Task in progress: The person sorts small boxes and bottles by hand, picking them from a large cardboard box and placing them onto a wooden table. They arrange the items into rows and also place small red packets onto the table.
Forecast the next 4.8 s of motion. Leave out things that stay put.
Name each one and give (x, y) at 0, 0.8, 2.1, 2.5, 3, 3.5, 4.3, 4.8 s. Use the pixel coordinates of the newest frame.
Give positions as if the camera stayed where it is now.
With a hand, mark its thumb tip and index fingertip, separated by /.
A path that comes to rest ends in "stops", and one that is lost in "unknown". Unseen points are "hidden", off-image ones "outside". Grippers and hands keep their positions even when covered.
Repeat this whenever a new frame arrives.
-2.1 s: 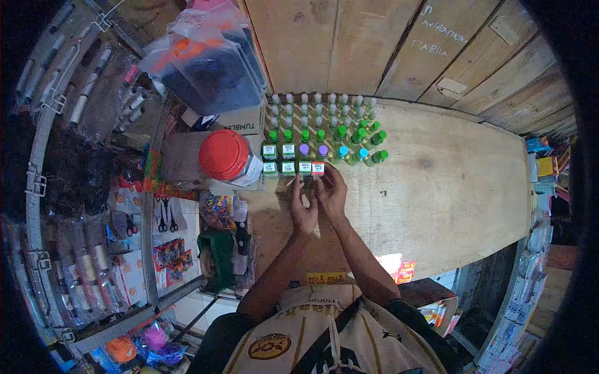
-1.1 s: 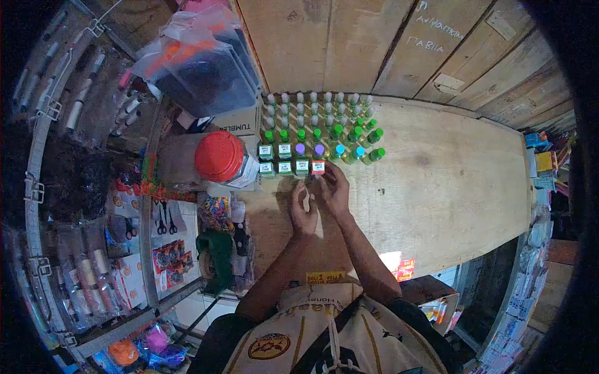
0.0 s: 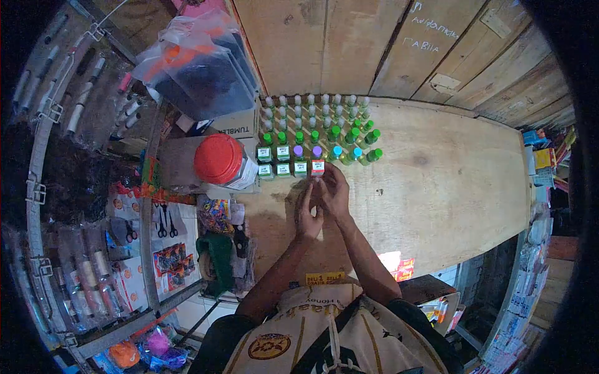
small red box with white top: hidden hidden hidden hidden (414, 339) (413, 319) (419, 312) (417, 307)
slim white and pink box: hidden hidden hidden hidden (418, 334) (418, 334) (411, 324) (413, 325)
left hand: (319, 207)/(311, 182) (335, 233)/(336, 226) (413, 327)/(414, 324) (416, 322)/(419, 319) (413, 330)/(412, 325) (415, 320)/(415, 314) (422, 311)/(421, 308) (423, 305)/(420, 305)
right hand: (318, 180)/(324, 165) (361, 233)/(371, 220) (411, 341)/(417, 342) (408, 337)/(411, 337) (412, 347)/(408, 345) (407, 329)/(407, 328) (399, 321)/(402, 321) (427, 306)/(433, 304)

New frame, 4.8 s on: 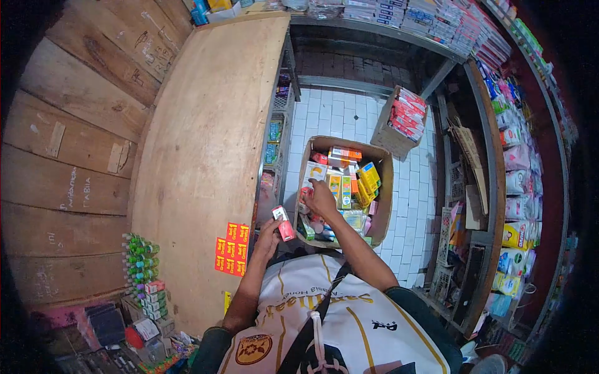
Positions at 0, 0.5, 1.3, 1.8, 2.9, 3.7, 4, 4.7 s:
small red box with white top: (283, 223) (280, 236) (225, 265) (185, 293) (153, 277) stops
small red box with white top: (306, 194) (309, 212) (236, 255) (190, 282) (150, 271) stops
left hand: (279, 218)/(284, 217) (285, 240)/(280, 233) (233, 267)/(227, 259) (194, 294)/(187, 291) (164, 279)/(157, 282) stops
right hand: (304, 197)/(311, 183) (320, 205)/(316, 199) (248, 266)/(241, 255) (203, 283)/(194, 276) (158, 274)/(154, 268) stops

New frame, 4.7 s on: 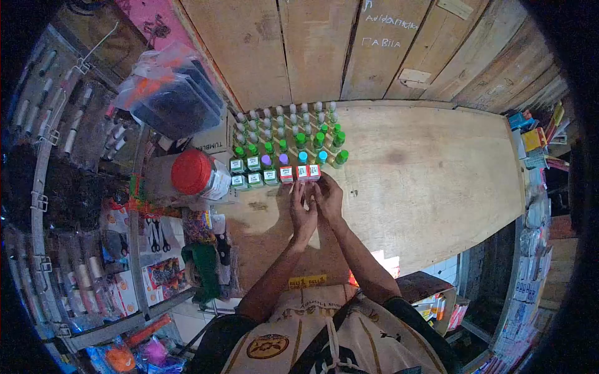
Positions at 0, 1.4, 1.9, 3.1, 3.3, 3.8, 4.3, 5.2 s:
small red box with white top: (302, 173) (312, 187) (305, 179) (304, 172) stops
small red box with white top: (314, 172) (327, 188) (317, 180) (318, 174) (324, 174) (328, 175) (325, 173) (324, 171)
left hand: (313, 198)/(298, 179) (310, 198)/(307, 187) (306, 198)/(299, 185) (308, 198)/(298, 181) (312, 203)/(302, 187) (324, 204)/(318, 183) (324, 204)/(315, 181) (324, 202)/(314, 178)
right hand: (316, 184)/(318, 172) (326, 197)/(326, 184) (318, 188)/(321, 176) (320, 183)/(323, 170) stops

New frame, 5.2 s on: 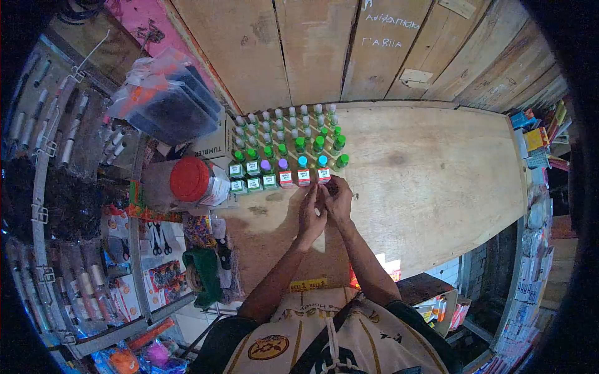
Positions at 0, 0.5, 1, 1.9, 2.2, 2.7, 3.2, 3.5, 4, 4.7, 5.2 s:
small red box with white top: hidden hidden hidden (438, 294) (438, 294) (438, 294) (440, 293) (446, 303) (417, 324) (411, 314) (401, 307)
slim white and pink box: hidden hidden hidden hidden (396, 318) (396, 318) (396, 318) (396, 318) (397, 318) (397, 317) (409, 326)
left hand: (324, 206)/(315, 182) (324, 210)/(314, 186) (339, 247)/(338, 228) (397, 322)/(401, 317) (401, 318)/(403, 314) (403, 313)/(405, 309) (410, 311)/(412, 306) (418, 314)/(422, 307) (411, 334)/(426, 323) (412, 323)/(417, 312) (397, 321)/(409, 300)
right hand: (322, 186)/(327, 177) (323, 188)/(327, 177) (349, 235)/(352, 229) (406, 326)/(406, 323) (410, 329)/(409, 326) (440, 310)/(441, 309) (442, 298)/(444, 300) (442, 312)/(446, 312) (418, 333)/(419, 331) (398, 329)/(405, 326) (411, 336)/(416, 332)

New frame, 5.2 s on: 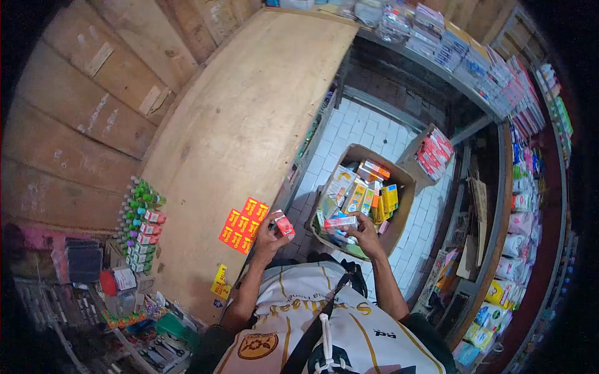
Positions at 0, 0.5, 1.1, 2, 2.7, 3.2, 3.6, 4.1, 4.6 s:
small red box with white top: (283, 224) (219, 245) (183, 241) (162, 207) (157, 205) stops
slim white and pink box: (340, 222) (254, 237) (195, 232) (170, 203) (164, 199) (164, 199) (166, 199) (172, 214) (168, 212)
left hand: (292, 237)/(279, 212) (232, 256)/(205, 238) (193, 249)/(164, 238) (173, 217)/(174, 215) (178, 213)/(170, 210) (177, 213)/(168, 211) (180, 218)/(175, 214) (184, 224)/(178, 219) (175, 218)/(169, 215)
right hand: (345, 228)/(347, 219) (241, 238)/(241, 237) (184, 247)/(185, 243) (164, 214)/(161, 205) (159, 210)/(157, 200) (159, 209)/(158, 200) (162, 208)/(160, 198) (169, 217)/(161, 212) (170, 213)/(165, 207)

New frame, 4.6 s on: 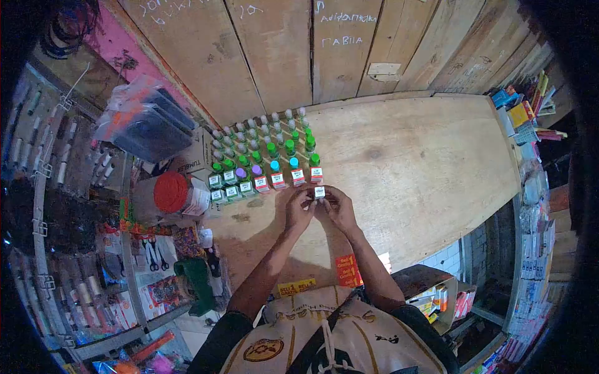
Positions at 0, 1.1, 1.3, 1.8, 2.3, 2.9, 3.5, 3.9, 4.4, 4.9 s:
left hand: (315, 202)/(312, 193) (313, 201)/(309, 189) (313, 207)/(306, 193) (318, 247)/(319, 234) (378, 286)/(384, 276) (402, 322)/(407, 315) (399, 321)/(402, 315) (400, 318)/(403, 312) (399, 315)/(400, 310) (408, 329)/(406, 327)
right hand: (325, 201)/(323, 188) (322, 197)/(322, 185) (329, 202)/(330, 188) (358, 247)/(364, 237) (394, 302)/(398, 297) (403, 335)/(405, 332) (408, 333)/(414, 328) (405, 335)/(412, 331) (405, 333)/(411, 331) (407, 342)/(411, 342)

